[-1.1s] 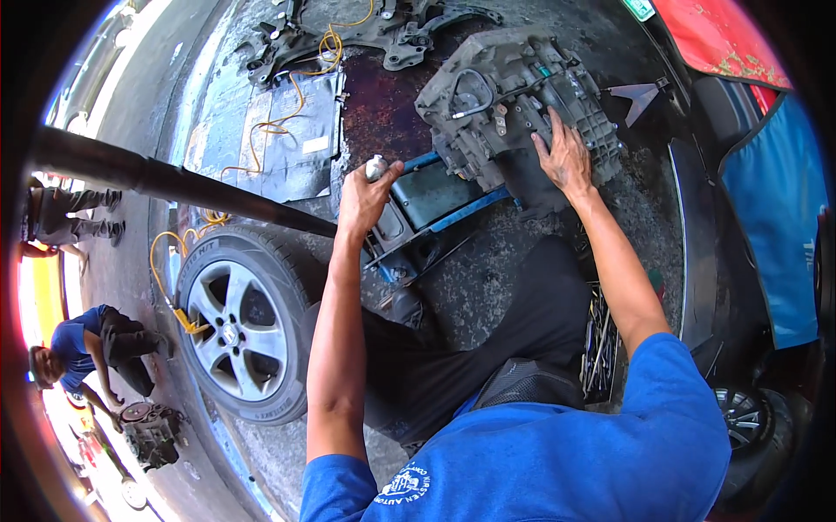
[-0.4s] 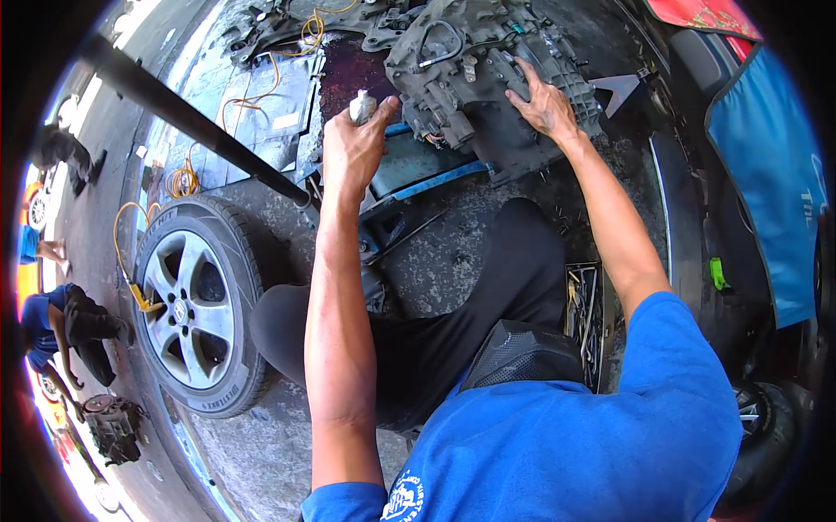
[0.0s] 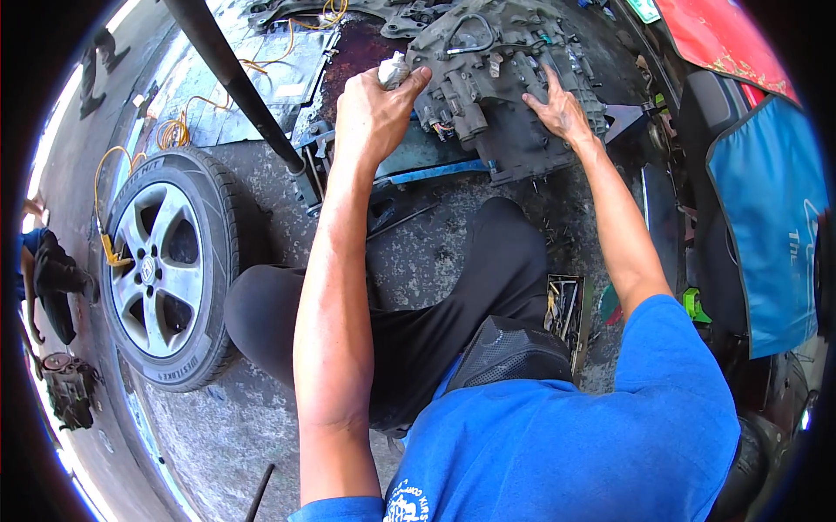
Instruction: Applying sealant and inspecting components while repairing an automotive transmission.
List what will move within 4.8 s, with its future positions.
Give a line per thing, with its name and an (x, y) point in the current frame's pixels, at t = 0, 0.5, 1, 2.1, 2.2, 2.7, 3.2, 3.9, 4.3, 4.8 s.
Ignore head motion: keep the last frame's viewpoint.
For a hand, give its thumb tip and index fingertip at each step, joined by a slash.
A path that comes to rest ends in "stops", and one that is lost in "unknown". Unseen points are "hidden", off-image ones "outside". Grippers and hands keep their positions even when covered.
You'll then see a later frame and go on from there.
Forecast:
silver sealant tube: (392, 72) (385, 71) (385, 73) (387, 69) (394, 61) (305, 96) (327, 72) (322, 117) (313, 143) (335, 135)
long screwdriver with brown handle: (391, 226) (391, 226) (391, 226) (391, 226) (391, 226) (391, 226) (382, 235) (374, 244) (410, 226) (452, 192)
left hand: (431, 69)/(399, 96) (424, 73)/(398, 86) (423, 74)/(399, 84) (429, 68)/(400, 83) (430, 65)/(408, 77) (343, 88)/(332, 109) (354, 76)/(342, 98) (367, 122)/(344, 154) (364, 133)/(345, 169) (379, 130)/(355, 164)
right hand: (526, 94)/(548, 63) (526, 90)/(546, 60) (526, 92)/(541, 65) (528, 95)/(543, 64) (534, 92)/(548, 63) (608, 177)/(606, 174) (520, 242)/(514, 243) (385, 230)/(381, 241) (413, 216)/(408, 225) (461, 170)/(439, 182)

